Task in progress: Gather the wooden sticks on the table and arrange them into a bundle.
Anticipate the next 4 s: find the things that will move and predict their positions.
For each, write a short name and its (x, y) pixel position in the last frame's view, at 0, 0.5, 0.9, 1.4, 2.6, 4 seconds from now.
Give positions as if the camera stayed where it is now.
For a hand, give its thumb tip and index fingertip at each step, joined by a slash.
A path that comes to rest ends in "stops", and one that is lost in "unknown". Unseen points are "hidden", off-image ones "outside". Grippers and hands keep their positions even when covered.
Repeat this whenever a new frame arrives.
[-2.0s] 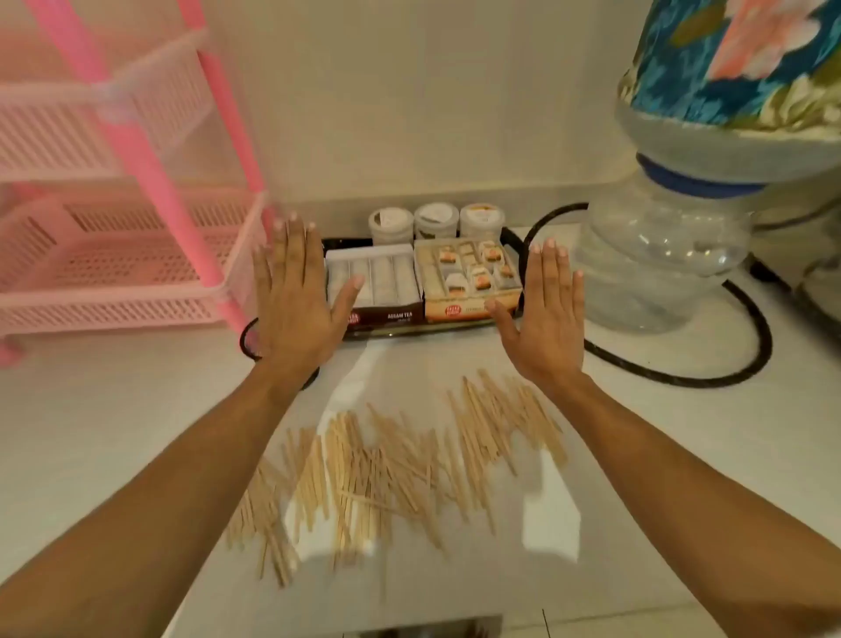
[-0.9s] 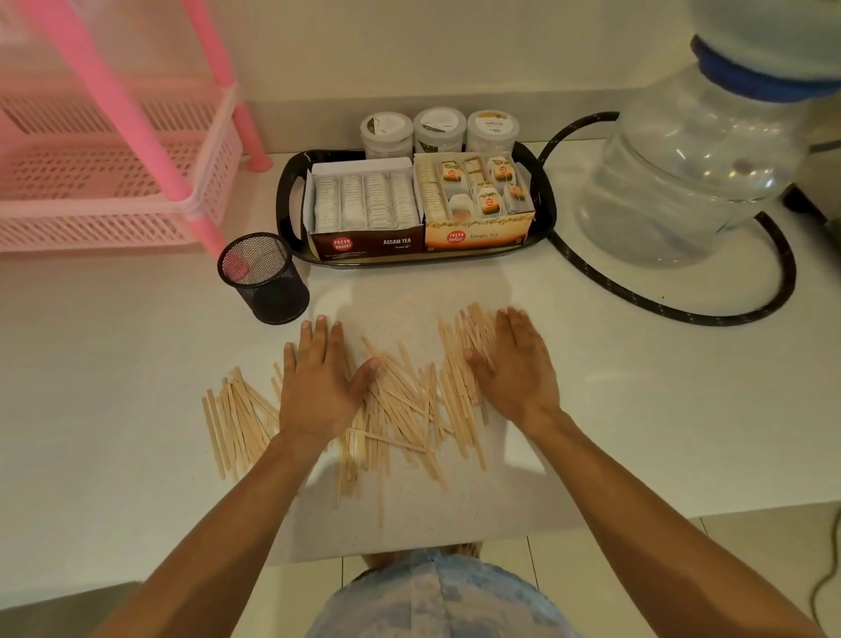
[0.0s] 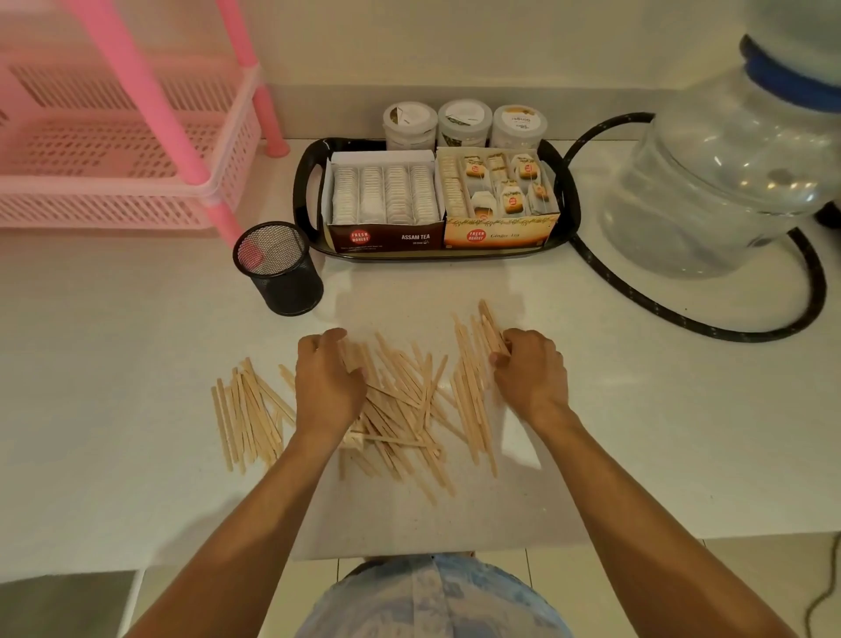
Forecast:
bundle of wooden sticks: (493, 339) (454, 336) (359, 355) (318, 334) (346, 327) (324, 269)
left hand: (358, 371)/(339, 331) (346, 352)/(319, 336) (365, 329)/(341, 320) (369, 306)/(351, 297) (350, 264)/(346, 254) (341, 255)/(335, 223)
right hand: (500, 351)/(506, 361) (467, 341)/(462, 332) (387, 349)/(380, 338) (368, 333)/(343, 326) (370, 280)/(320, 322) (319, 286)/(305, 294)

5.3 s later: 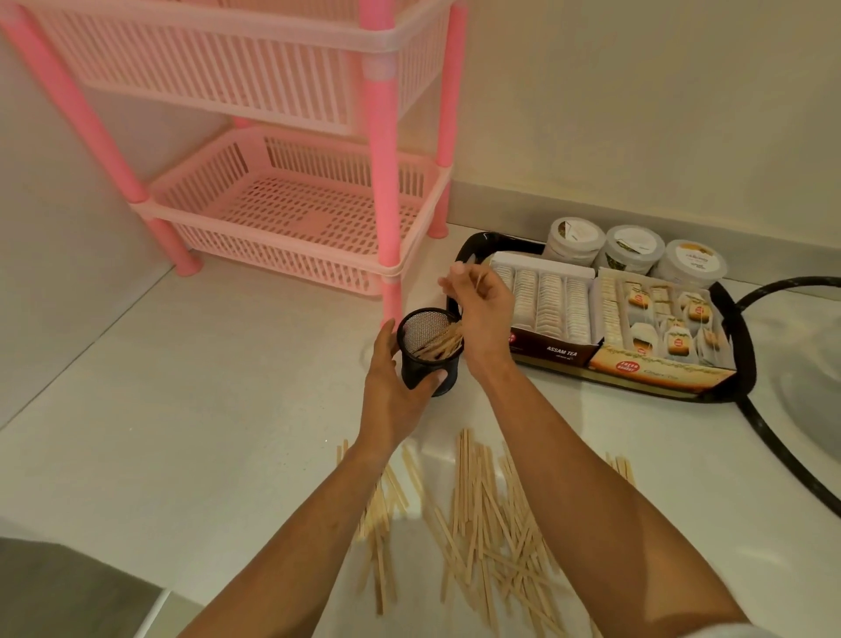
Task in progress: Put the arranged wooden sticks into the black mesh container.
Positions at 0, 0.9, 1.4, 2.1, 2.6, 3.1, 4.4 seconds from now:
bundle of wooden sticks: hidden (372, 488) (419, 485) (439, 492) (481, 481) (529, 502) (561, 465)
left hand: (443, 374)/(392, 322) (399, 504)/(335, 470) (431, 515)/(415, 492) (440, 503)/(430, 465) (490, 497)/(475, 464) (540, 497)/(522, 468) (537, 483)/(541, 456)
right hand: (455, 268)/(450, 273) (609, 466)/(630, 458) (571, 507)/(587, 507) (576, 501)/(577, 517) (580, 498)/(581, 474) (541, 498)/(521, 479) (550, 459)/(536, 448)

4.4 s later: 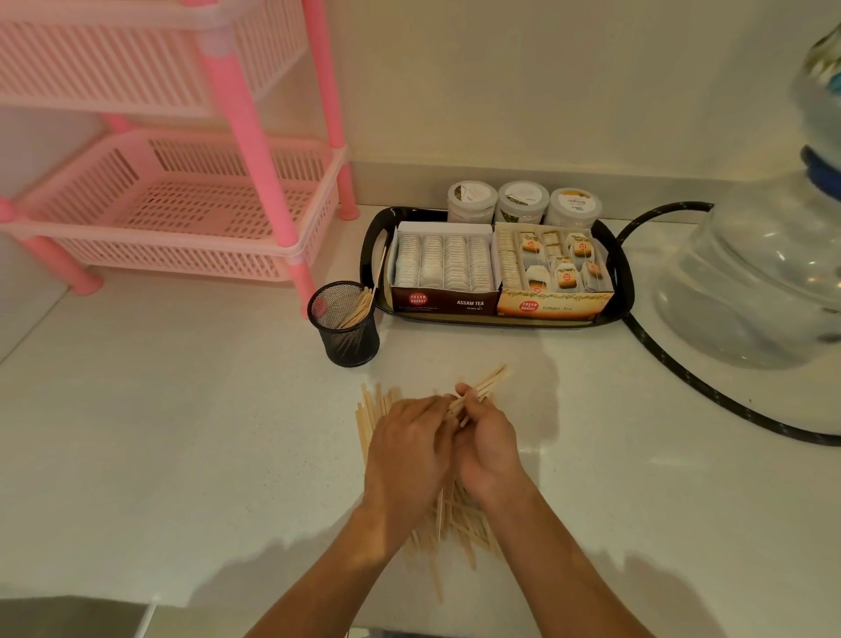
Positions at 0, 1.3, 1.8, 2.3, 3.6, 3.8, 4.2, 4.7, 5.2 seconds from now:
black mesh cup: (346, 324) (388, 330) (460, 349) (463, 354) (459, 356) (466, 359) (471, 363) (480, 367) (494, 381)
bundle of wooden sticks: (356, 312) (399, 326) hidden hidden hidden hidden hidden hidden hidden
bundle of wooden sticks: (470, 397) (524, 325) (525, 288) (484, 351) (468, 359) (474, 361) (478, 366) (485, 375) (498, 389)
left hand: (449, 416)/(452, 393) (422, 356)/(370, 303) (501, 380)/(449, 317) (505, 388)/(455, 325) (490, 388)/(444, 319) (495, 394)/(445, 317) (500, 401)/(456, 326) (512, 406)/(471, 331) (528, 425)/(477, 341)
right hand: (462, 395)/(448, 388) (526, 304)/(524, 299) (513, 261)/(517, 252) (532, 279)/(519, 265) (489, 346)/(512, 316) (535, 325)/(570, 302) (564, 315)/(569, 302) (520, 342)/(509, 318) (464, 425)/(513, 351)

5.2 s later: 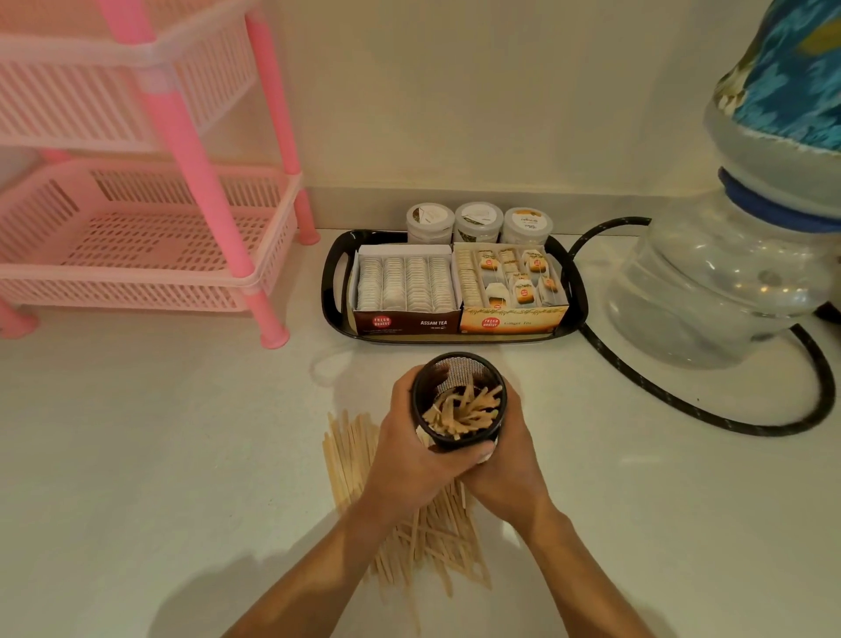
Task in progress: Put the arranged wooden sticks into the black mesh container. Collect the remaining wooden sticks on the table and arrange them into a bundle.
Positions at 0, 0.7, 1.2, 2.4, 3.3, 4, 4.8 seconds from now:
black mesh cup: (459, 403) (498, 412) (479, 417) (499, 363) stops
bundle of wooden sticks: (463, 410) (495, 410) (484, 415) (501, 354) stops
bundle of wooden sticks: (420, 533) (420, 533) (420, 533) (421, 492) (424, 476) (448, 469) (447, 447)
left hand: (493, 445)/(440, 364) (397, 424)/(359, 381) (356, 449)/(331, 425) (393, 478)/(364, 451) (406, 450)/(394, 434) (446, 428)/(446, 417) (399, 405)/(393, 395)
right hand: (431, 450)/(475, 371) (446, 454)/(511, 388) (443, 450)/(501, 390) (442, 465)/(470, 442) (427, 446)/(424, 426) (448, 410)/(420, 420) (436, 417)/(418, 413)

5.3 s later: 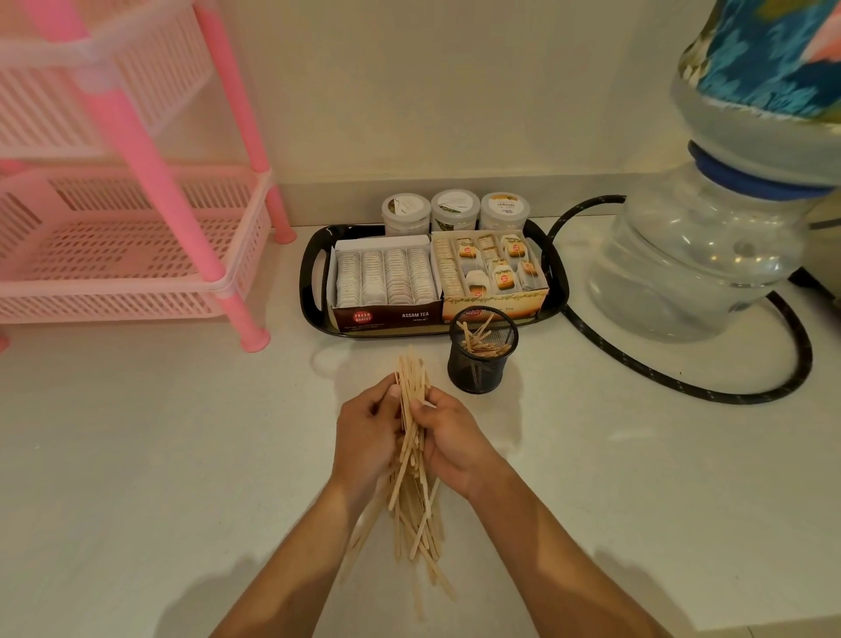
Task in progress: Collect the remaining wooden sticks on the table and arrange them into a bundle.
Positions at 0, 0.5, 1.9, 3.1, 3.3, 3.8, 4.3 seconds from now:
bundle of wooden sticks: (413, 428) (405, 420) (520, 410) (507, 409) (511, 408) (514, 411) (515, 395)
left hand: (393, 386)/(406, 368) (405, 359)/(398, 343) (442, 451)/(446, 480) (494, 411)/(488, 430) (494, 424)/(482, 438) (487, 390)/(475, 409) (511, 383)/(510, 380)
right hand: (409, 402)/(391, 385) (400, 412)/(380, 408) (564, 371)/(553, 360) (533, 392)/(493, 378) (521, 389)/(500, 382) (523, 392)/(507, 381) (487, 395)/(473, 390)

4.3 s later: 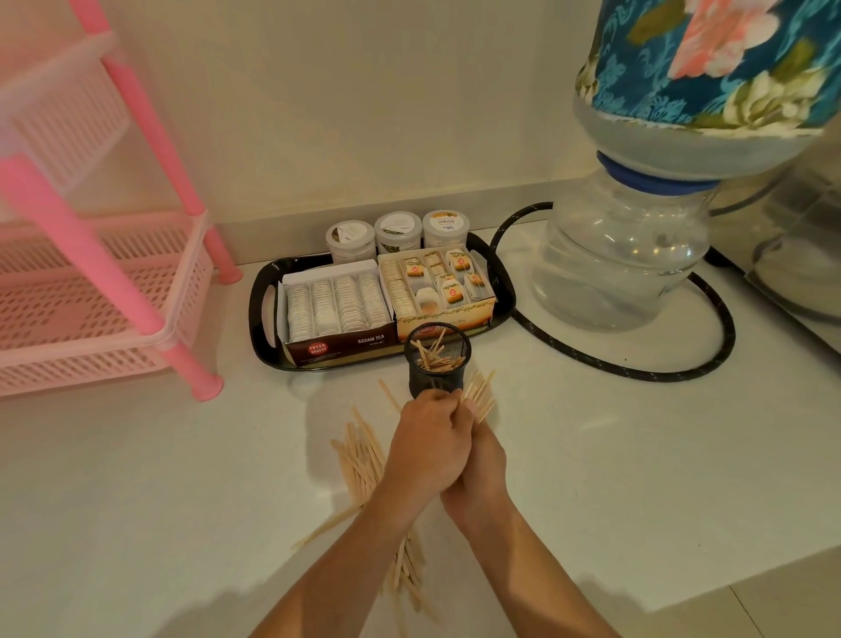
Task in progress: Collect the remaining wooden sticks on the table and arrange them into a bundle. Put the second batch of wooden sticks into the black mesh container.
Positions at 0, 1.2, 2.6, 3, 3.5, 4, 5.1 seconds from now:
black mesh cup: (438, 360) (437, 361) (430, 367) (433, 367) (428, 369) (427, 368) (457, 391)
bundle of wooden sticks: (474, 405) (486, 315) (428, 341) (430, 349) (424, 349) (423, 349) (447, 388)
left hand: (467, 395)/(467, 391) (463, 380)/(430, 320) (455, 378)/(419, 324) (455, 378)/(424, 325) (452, 379)/(421, 330) (453, 378)/(417, 327) (446, 436)/(406, 360)
right hand: (448, 409)/(435, 406) (491, 291)/(488, 287) (412, 326)/(424, 303) (421, 340)/(427, 339) (414, 331)/(417, 309) (411, 329)/(405, 322) (428, 426)/(473, 358)

